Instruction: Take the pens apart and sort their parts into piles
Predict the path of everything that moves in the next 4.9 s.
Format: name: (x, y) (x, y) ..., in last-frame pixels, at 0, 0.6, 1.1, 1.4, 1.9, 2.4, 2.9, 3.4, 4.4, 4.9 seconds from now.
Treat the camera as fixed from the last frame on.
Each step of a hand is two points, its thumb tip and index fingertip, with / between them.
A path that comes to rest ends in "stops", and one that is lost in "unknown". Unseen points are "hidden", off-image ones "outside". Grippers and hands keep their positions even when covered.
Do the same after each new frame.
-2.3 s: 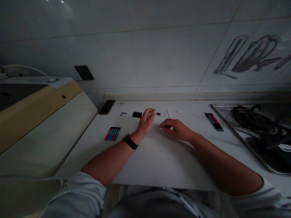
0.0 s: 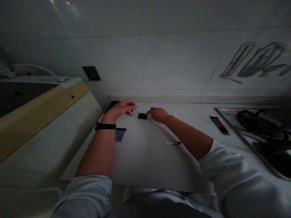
black pen grip section: hidden (148, 117) (160, 116) (163, 120) (164, 122) (162, 123) stops
silver pen tip cone: (136, 107) (137, 106) (150, 111) (155, 118) (156, 122) (157, 123) stops
left hand: (136, 108)/(135, 108) (137, 107)/(136, 106) (150, 113)/(148, 112) (155, 120)/(153, 119) (156, 124)/(154, 123) (158, 125)/(157, 125) (159, 125)/(157, 126) (159, 124)/(157, 127) (159, 124)/(157, 124) (158, 124)/(157, 125)
right hand: (152, 116)/(147, 114) (151, 116)/(148, 117) (162, 119)/(161, 117) (166, 122)/(165, 121) (167, 124)/(165, 122) (165, 125)/(164, 123) stops

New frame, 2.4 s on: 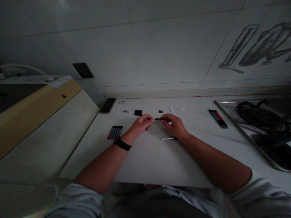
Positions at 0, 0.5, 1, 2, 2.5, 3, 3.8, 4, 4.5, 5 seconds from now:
right hand: (161, 121)/(160, 119) (162, 122)/(160, 121) (163, 122)/(160, 121) (162, 123)/(160, 119) (162, 123)/(161, 121) (162, 122)/(162, 121) (168, 112)/(166, 109) (166, 114)/(163, 111) (166, 113)/(163, 111) (165, 116)/(163, 116)

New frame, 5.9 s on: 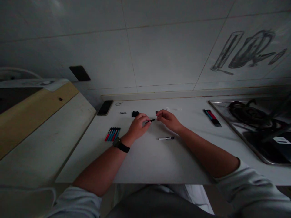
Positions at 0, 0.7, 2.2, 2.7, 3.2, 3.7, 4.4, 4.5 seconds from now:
thin white ink refill: hidden hidden (171, 116) (170, 118) (171, 121) (160, 121) (158, 123) (158, 124)
left hand: (150, 122)/(151, 121) (150, 121)/(151, 121) (151, 122)/(151, 121) (150, 122)/(151, 121) (150, 122)/(150, 121) (150, 123)/(150, 122) (153, 126)/(153, 125) (154, 127)/(154, 125)
right hand: (158, 117)/(157, 116) (156, 119)/(156, 118) (175, 121)/(172, 121) (172, 124)/(171, 124) (171, 123)/(169, 125) (165, 120)/(163, 121) (160, 124)/(157, 123) (159, 124)/(156, 123)

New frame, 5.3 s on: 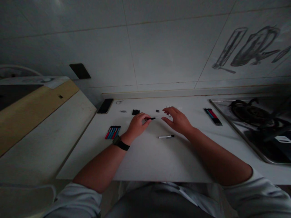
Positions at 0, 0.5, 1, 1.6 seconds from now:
white pen barrel with black clicker: (166, 137) (162, 137) (168, 116) (166, 120)
right hand: (163, 118)/(162, 112) (162, 139)/(161, 138) (165, 115)/(164, 116) (163, 119)/(161, 119)

